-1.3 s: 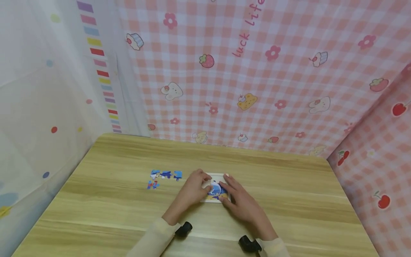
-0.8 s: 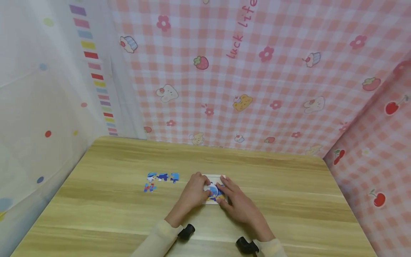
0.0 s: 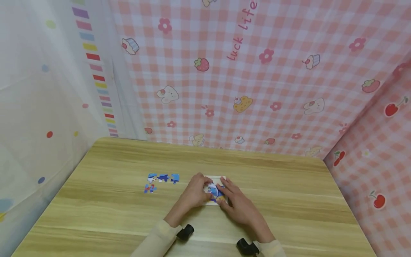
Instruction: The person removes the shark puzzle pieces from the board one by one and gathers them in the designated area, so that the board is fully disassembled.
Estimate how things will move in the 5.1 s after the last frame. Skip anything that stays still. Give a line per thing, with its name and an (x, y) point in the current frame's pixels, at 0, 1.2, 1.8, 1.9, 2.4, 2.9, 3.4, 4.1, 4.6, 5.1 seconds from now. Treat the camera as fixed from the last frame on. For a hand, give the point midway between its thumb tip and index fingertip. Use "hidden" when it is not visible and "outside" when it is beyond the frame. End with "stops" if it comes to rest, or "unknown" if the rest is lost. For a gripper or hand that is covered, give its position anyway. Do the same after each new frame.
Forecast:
blue and white shark belly puzzle piece: (211, 189) (193, 188) (177, 187) (175, 187) (164, 186) (162, 188) stops
left hand: (211, 187) (195, 186) (179, 185) (177, 185) (167, 184) (164, 185) (164, 184) (168, 181) (185, 180) (206, 183)

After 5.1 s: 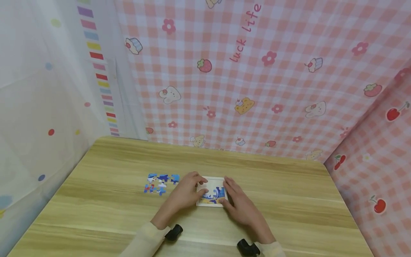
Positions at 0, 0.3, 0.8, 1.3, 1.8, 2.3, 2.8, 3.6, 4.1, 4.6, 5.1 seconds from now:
blue shark edge puzzle piece: (220, 192) (220, 192) (220, 192) (220, 192) (220, 192) (220, 192) (213, 193) (187, 189) (177, 188) stops
left hand: (207, 184) (215, 186) (217, 189) (217, 189) (217, 190) (217, 188) (209, 188) (186, 186) (176, 185) stops

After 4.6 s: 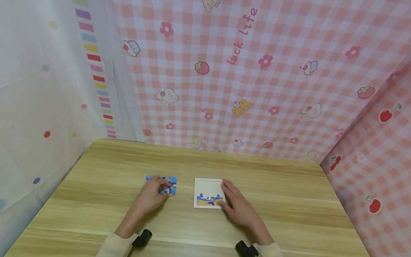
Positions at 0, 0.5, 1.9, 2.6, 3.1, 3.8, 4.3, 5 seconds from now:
blue and sandy yellow corner puzzle piece: (200, 201) (200, 201) (201, 199) (200, 199) (200, 198) (201, 198) (194, 189) (177, 190)
left hand: (170, 188) (171, 188) (201, 193) (202, 196) (202, 196) (201, 195) (195, 186) (179, 187)

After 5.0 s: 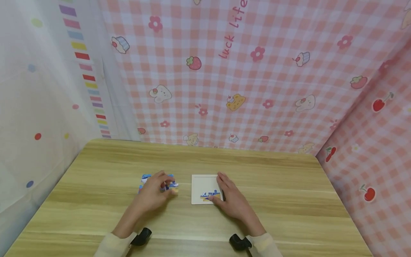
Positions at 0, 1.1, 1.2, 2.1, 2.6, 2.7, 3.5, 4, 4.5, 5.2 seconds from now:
blue and sandy yellow corner puzzle piece: (173, 187) (144, 198) (143, 199) (140, 202) stops
left hand: (176, 184) (148, 194) (146, 195) (145, 196) (158, 189) (163, 188) (198, 186) (206, 194) stops

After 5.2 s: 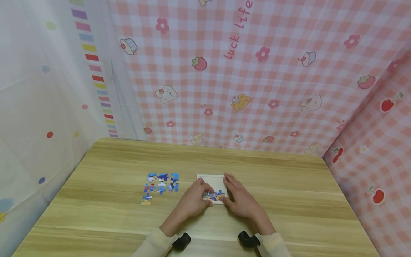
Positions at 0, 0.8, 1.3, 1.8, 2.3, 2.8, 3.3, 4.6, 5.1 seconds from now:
shark tail and sand puzzle piece: (211, 196) (211, 194) (205, 194) (192, 195) (176, 194) (163, 197) (160, 201) hidden (158, 201)
left hand: (212, 195) (210, 191) (204, 191) (193, 192) (179, 190) (166, 194) (163, 197) (181, 188) (202, 188)

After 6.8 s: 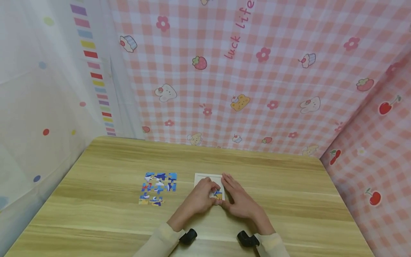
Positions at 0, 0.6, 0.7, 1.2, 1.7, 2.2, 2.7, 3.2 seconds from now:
orange and blue corner puzzle piece: (218, 196) (212, 195) (210, 195) (202, 195) (192, 194) (181, 194) (172, 200) (170, 203)
left hand: (218, 193) (211, 190) (210, 189) (202, 190) (193, 190) (184, 190) (175, 195) (173, 198)

